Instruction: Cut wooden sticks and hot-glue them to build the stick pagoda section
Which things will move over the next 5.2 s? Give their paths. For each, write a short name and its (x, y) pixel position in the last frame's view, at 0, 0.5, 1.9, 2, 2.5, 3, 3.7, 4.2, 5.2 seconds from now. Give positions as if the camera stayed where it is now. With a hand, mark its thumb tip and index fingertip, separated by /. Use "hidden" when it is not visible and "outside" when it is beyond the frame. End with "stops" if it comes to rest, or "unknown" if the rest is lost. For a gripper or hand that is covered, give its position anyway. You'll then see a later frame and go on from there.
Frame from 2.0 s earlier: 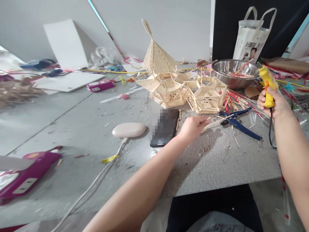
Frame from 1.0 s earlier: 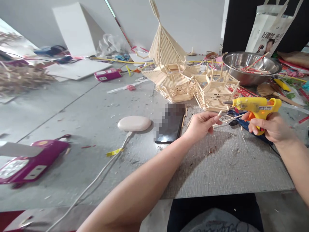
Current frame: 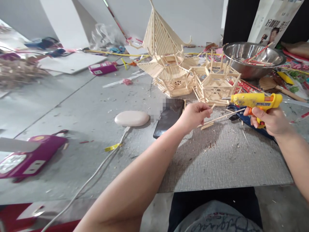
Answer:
yellow hot glue gun: (257, 103) (256, 103) (254, 104) (255, 104) (255, 103) (254, 103) (254, 103) (253, 104) (267, 93)
left hand: (211, 111)/(210, 115) (206, 122)/(207, 125) (209, 112)/(213, 109) (209, 112)/(214, 110) (215, 111)/(215, 114) (215, 112)/(214, 115) (215, 112)/(214, 115) (216, 111)/(215, 113) (215, 108)/(212, 110)
right hand: (252, 109)/(249, 112) (251, 109)/(249, 111) (249, 109)/(246, 114) (250, 109)/(246, 114) (254, 106)/(250, 111) (253, 107)/(250, 114) (253, 107)/(251, 115) (252, 109)/(250, 117) (266, 95)/(259, 103)

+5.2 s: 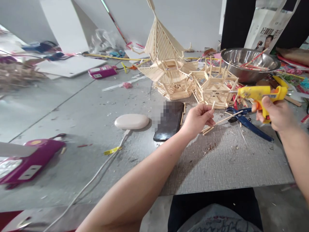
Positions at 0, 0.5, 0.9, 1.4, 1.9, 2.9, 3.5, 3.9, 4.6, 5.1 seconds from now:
yellow hot glue gun: (263, 96) (250, 81) (248, 81) (248, 81) (250, 81) (249, 81) (251, 82) (252, 82) (280, 91) (293, 95)
right hand: (262, 98)/(256, 106) (247, 82)/(247, 89) (245, 82)/(246, 90) (246, 83)/(247, 91) (246, 83)/(247, 90) (246, 84)/(248, 91) (246, 85)/(249, 92) (247, 85)/(250, 93) unknown

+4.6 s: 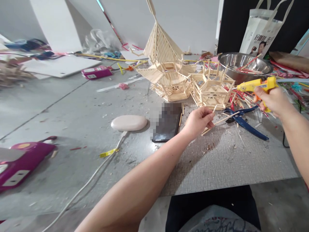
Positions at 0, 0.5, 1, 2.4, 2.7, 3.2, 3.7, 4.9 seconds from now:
yellow hot glue gun: (273, 93) (285, 97) (272, 97) (270, 101) stops
short wooden stick: (214, 110) (215, 111) (215, 110) (211, 113) (227, 95) (227, 89) (226, 88) (225, 87)
left hand: (214, 115)/(212, 117) (214, 116)/(212, 118) (216, 117)/(214, 117) (217, 115)/(212, 119) (216, 118)/(216, 119) (213, 125)/(213, 111) stops

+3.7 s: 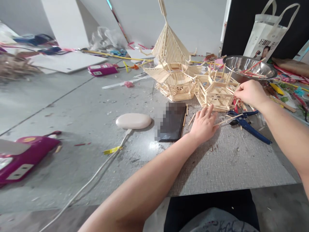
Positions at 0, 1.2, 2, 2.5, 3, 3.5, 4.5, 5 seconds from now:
yellow hot glue gun: (276, 105) (276, 105) (276, 105) (276, 105) (276, 105) (276, 105) (273, 103) (271, 100)
left hand: (217, 126)/(216, 114) (217, 126)/(217, 116) (217, 127)/(217, 116) (217, 127)/(217, 116) (217, 125)/(217, 114) (213, 126)/(210, 126) (216, 134)/(213, 132) (213, 131)/(211, 130)
right hand: (236, 94)/(236, 97) (234, 93)/(235, 95) (233, 93)/(235, 94) (233, 93)/(235, 95) (234, 91)/(235, 93) (233, 119)/(231, 121) (272, 108)/(276, 108) unknown

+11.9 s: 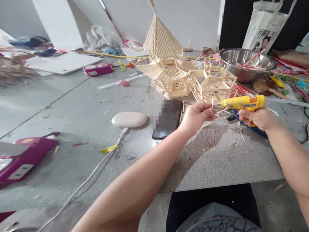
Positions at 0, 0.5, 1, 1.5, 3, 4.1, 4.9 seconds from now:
yellow hot glue gun: (244, 104) (256, 83) (250, 79) (248, 79) (249, 79) (251, 80) (253, 81)
right hand: (237, 112)/(240, 113) (252, 83)/(252, 91) (244, 80)/(245, 87) (241, 81)/(245, 89) (242, 81)/(245, 89) (243, 82)/(249, 90) (245, 84)/(251, 91)

